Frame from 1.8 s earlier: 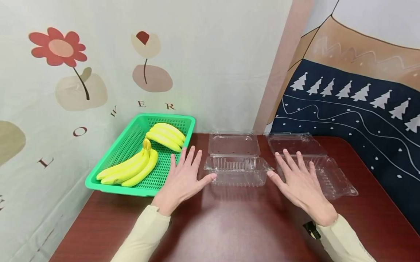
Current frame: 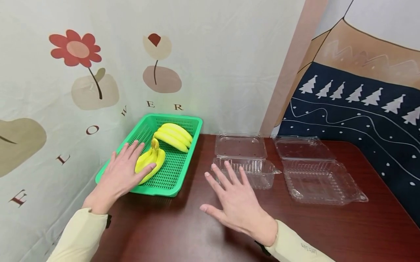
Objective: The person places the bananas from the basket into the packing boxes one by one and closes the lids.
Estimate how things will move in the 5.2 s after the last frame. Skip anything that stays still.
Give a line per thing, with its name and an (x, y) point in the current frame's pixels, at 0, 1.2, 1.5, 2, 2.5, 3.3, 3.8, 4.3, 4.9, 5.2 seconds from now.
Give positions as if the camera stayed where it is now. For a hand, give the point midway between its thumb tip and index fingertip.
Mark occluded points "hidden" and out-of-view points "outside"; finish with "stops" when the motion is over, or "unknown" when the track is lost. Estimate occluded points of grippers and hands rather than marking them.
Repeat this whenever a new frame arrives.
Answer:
bunch of yellow bananas: (147, 164) (147, 164) (142, 166) (149, 168) (154, 172) (156, 154) (169, 148) (196, 148) (232, 155) (238, 161)
left hand: (142, 154) (141, 156) (141, 158) (146, 164) (148, 167) (146, 152) (158, 147) (186, 145) (221, 152) (228, 157)
right hand: (198, 190) (167, 203) (167, 204) (167, 204) (168, 203) (210, 195) (245, 189) (254, 187) (256, 195) (254, 199)

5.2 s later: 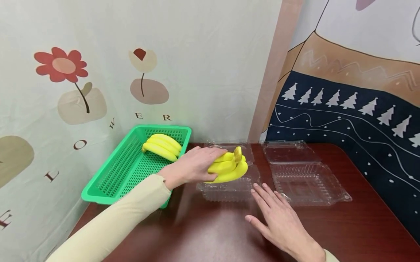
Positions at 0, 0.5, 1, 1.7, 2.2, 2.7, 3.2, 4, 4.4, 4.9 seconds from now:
bunch of yellow bananas: (224, 167) (234, 177) (233, 184) (233, 189) stops
left hand: (216, 163) (226, 173) (225, 181) (226, 186) (218, 185) (211, 182) (206, 180) (204, 176) (204, 176) (201, 176)
right hand: (243, 204) (243, 210) (245, 212) (248, 200) (244, 184) (247, 175) stops

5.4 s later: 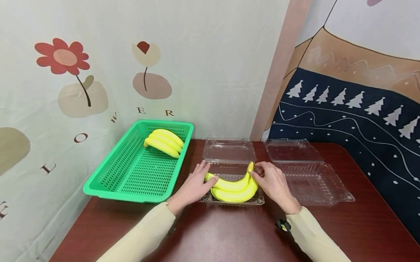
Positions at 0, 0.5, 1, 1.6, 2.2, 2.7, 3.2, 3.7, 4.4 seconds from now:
left hand: (207, 171) (197, 155) (196, 154) (197, 151) (196, 150) (194, 149) (193, 147) (192, 151) (191, 157)
right hand: (248, 171) (252, 160) (252, 156) (252, 156) (253, 154) (256, 151) (255, 149) (259, 152) (264, 159)

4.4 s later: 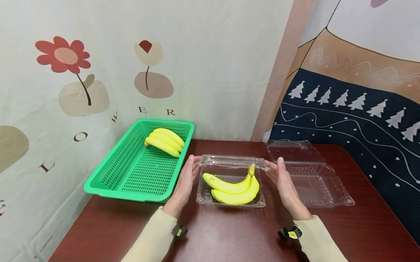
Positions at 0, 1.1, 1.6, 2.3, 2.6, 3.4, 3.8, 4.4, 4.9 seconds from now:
left hand: (192, 157) (195, 166) (195, 169) (196, 178) (196, 185) stops
right hand: (265, 160) (257, 168) (256, 171) (255, 178) (258, 183) (257, 190) (256, 194) (253, 197) (254, 193)

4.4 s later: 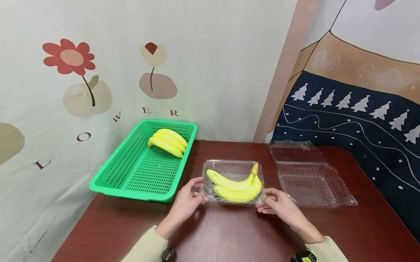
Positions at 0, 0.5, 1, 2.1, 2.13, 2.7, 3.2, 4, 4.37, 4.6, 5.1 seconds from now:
bunch of yellow bananas: (236, 186) (236, 183) (237, 182) (235, 181) (235, 181) (234, 181) (234, 180) (234, 177) (234, 177) (233, 176) (233, 172)
clear plastic clamshell box: (234, 183) (234, 180) (234, 178) (232, 177) (232, 177) (232, 177) (232, 177) (231, 173) (231, 173) (231, 173) (229, 169)
left hand: (198, 188) (198, 186) (199, 185) (197, 183) (197, 183) (197, 184) (197, 182) (197, 179) (199, 179) (200, 178) (200, 173)
right hand: (256, 197) (256, 193) (258, 188) (255, 185) (255, 185) (254, 186) (254, 185) (254, 180) (253, 179) (253, 177) (251, 172)

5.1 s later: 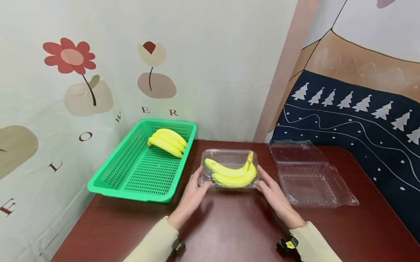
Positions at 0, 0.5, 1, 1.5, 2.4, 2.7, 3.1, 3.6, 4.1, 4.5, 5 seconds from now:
left hand: (200, 174) (199, 175) (203, 178) (187, 170) (149, 148) (151, 146) (154, 145) (156, 143) (161, 144) stops
right hand: (251, 173) (251, 174) (248, 178) (235, 180) (194, 193) (177, 200) (166, 205) unknown

